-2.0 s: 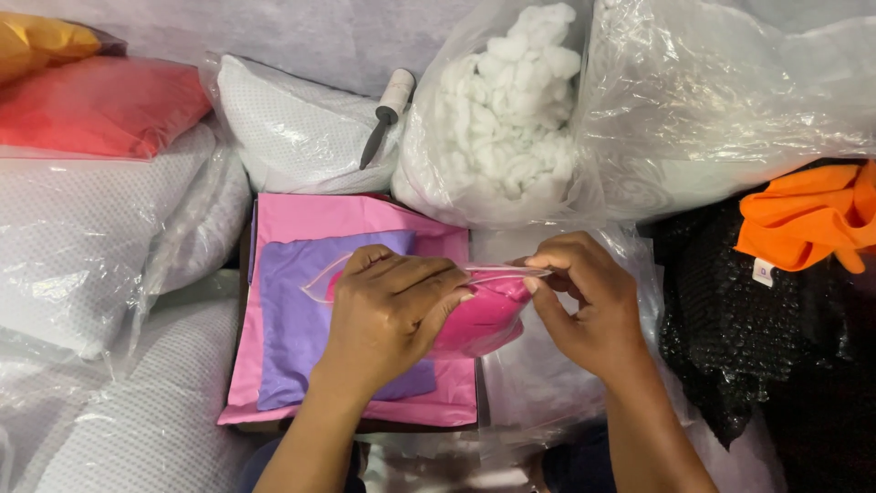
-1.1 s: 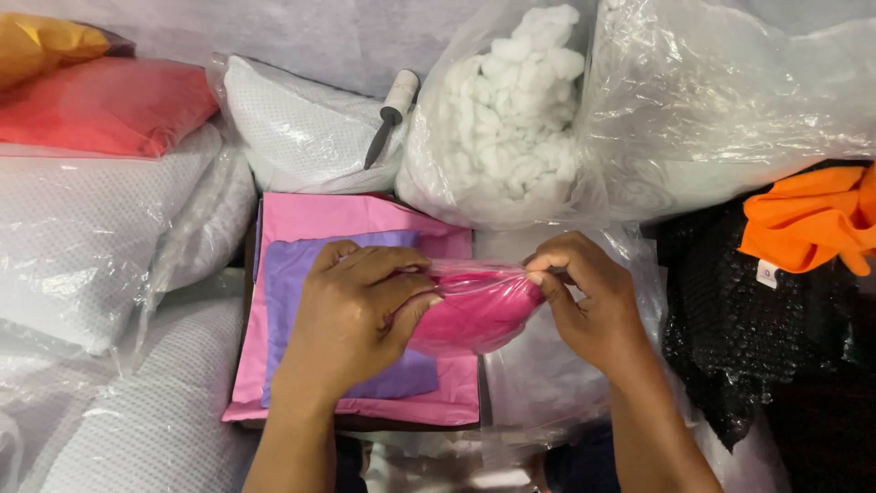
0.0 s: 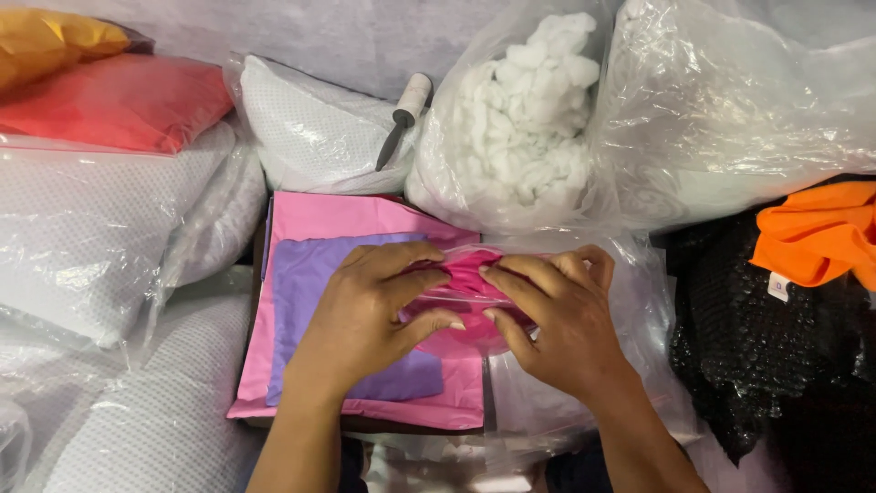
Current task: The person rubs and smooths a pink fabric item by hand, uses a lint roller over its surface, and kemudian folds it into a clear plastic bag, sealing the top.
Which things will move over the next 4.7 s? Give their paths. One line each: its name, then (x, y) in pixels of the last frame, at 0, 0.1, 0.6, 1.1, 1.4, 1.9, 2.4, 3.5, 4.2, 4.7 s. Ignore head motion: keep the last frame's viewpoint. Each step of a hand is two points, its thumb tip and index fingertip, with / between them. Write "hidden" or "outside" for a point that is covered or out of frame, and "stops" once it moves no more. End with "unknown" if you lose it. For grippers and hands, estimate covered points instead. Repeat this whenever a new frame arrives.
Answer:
clear zip bag with pink fabric: (468, 299) (470, 297) (476, 300) (482, 295) (493, 295) (505, 299) (505, 302) (511, 313) stops
left hand: (458, 322)/(445, 281) (459, 326)/(451, 286) (436, 325)/(434, 273) (430, 290)/(425, 277) (455, 289)/(448, 278) (466, 289)/(462, 272) (468, 290)/(459, 279) (484, 310)/(477, 297) stops
right hand: (489, 310)/(482, 276) (489, 313)/(478, 283) (483, 329)/(448, 279) (468, 313)/(469, 269) (483, 304)/(486, 286) (477, 322)/(475, 290) (482, 315)/(485, 288) (505, 303)/(503, 296) (515, 305)/(511, 295) (512, 309)/(509, 302)

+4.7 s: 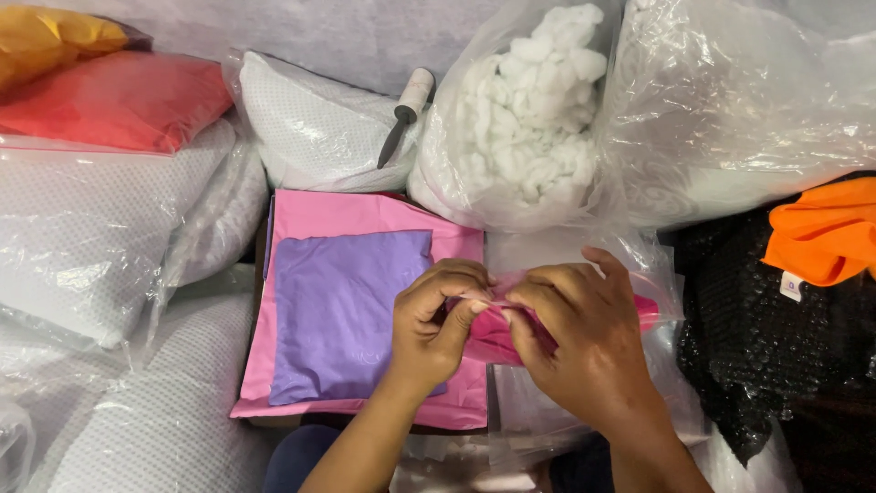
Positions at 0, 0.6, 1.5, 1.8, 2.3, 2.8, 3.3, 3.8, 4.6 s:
clear zip bag with pink fabric: (520, 318) (525, 310) (507, 314) (508, 315) (510, 315) (506, 315) (500, 316) (497, 314) (494, 305)
left hand: (490, 305)/(484, 303) (485, 298)/(481, 291) (476, 292)/(473, 287) (483, 310)/(481, 280) (483, 302)/(483, 289) (485, 306)/(482, 291) (483, 304)/(481, 301) (475, 296)/(479, 289) (464, 287)/(476, 275)
right hand: (518, 310)/(515, 303) (533, 333)/(549, 297) (507, 295)/(506, 295) (504, 297)/(501, 298) (515, 305)/(519, 291) (519, 297)/(516, 300) (507, 312)/(507, 300) (511, 311)/(511, 294) (505, 332)/(505, 283)

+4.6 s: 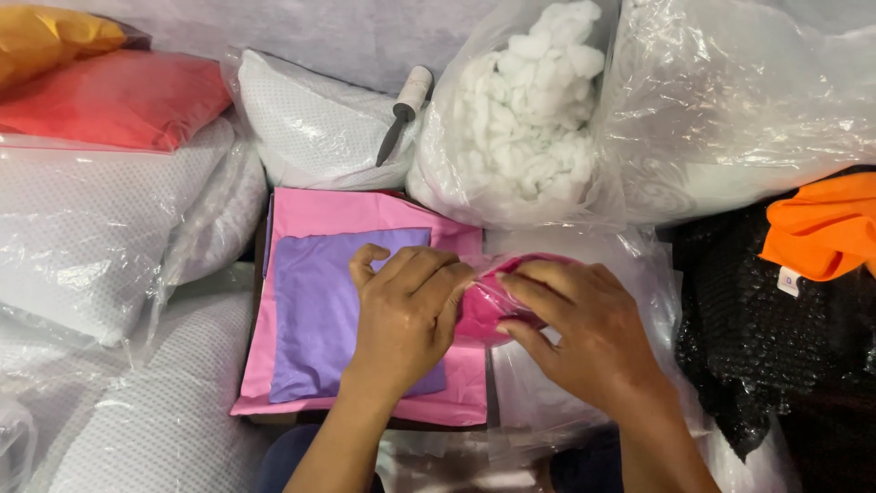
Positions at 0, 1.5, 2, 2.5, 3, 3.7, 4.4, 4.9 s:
left hand: (463, 284)/(474, 271) (476, 280)/(476, 282) (477, 285)/(477, 289) (483, 288)/(483, 281) (483, 285)/(481, 283) (492, 286)/(486, 287) (491, 288)/(484, 285) (483, 282)/(480, 283)
right hand: (503, 329)/(504, 280) (522, 281)/(522, 283) (515, 281)/(512, 287) (514, 282)/(512, 290) (507, 285)/(505, 289) (511, 285)/(511, 287) (513, 286)/(517, 294) (535, 289)/(533, 294)

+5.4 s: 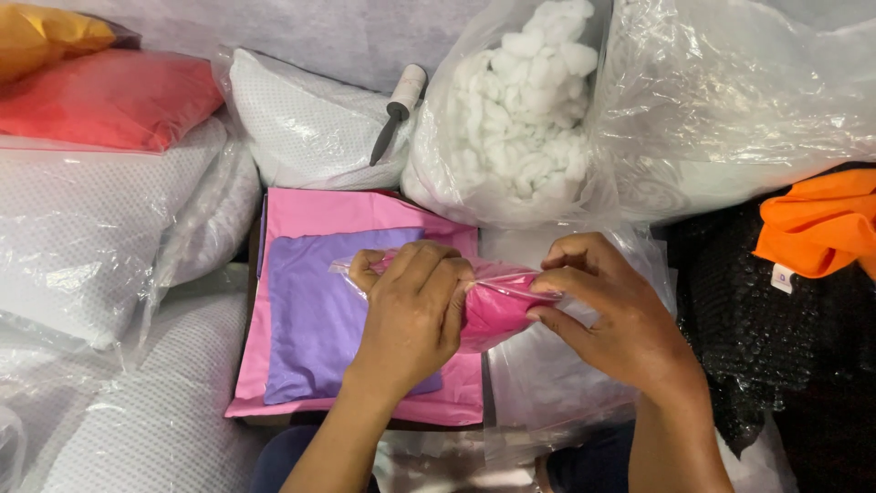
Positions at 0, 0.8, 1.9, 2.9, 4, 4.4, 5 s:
clear zip bag with pink fabric: (474, 299) (464, 294) (462, 295) (459, 294) (455, 293) (458, 299) (476, 306)
left hand: (473, 280)/(471, 280) (452, 278)/(455, 277) (455, 274)/(454, 281) (450, 271)/(448, 280) (445, 270)/(443, 279) (452, 275)/(453, 282) (478, 292)/(479, 285)
right hand: (535, 310)/(529, 293) (548, 305)/(551, 278) (542, 279)/(536, 280) (534, 280)/(536, 277) (535, 275)/(537, 282) (537, 283)/(528, 288) (522, 287)/(517, 301)

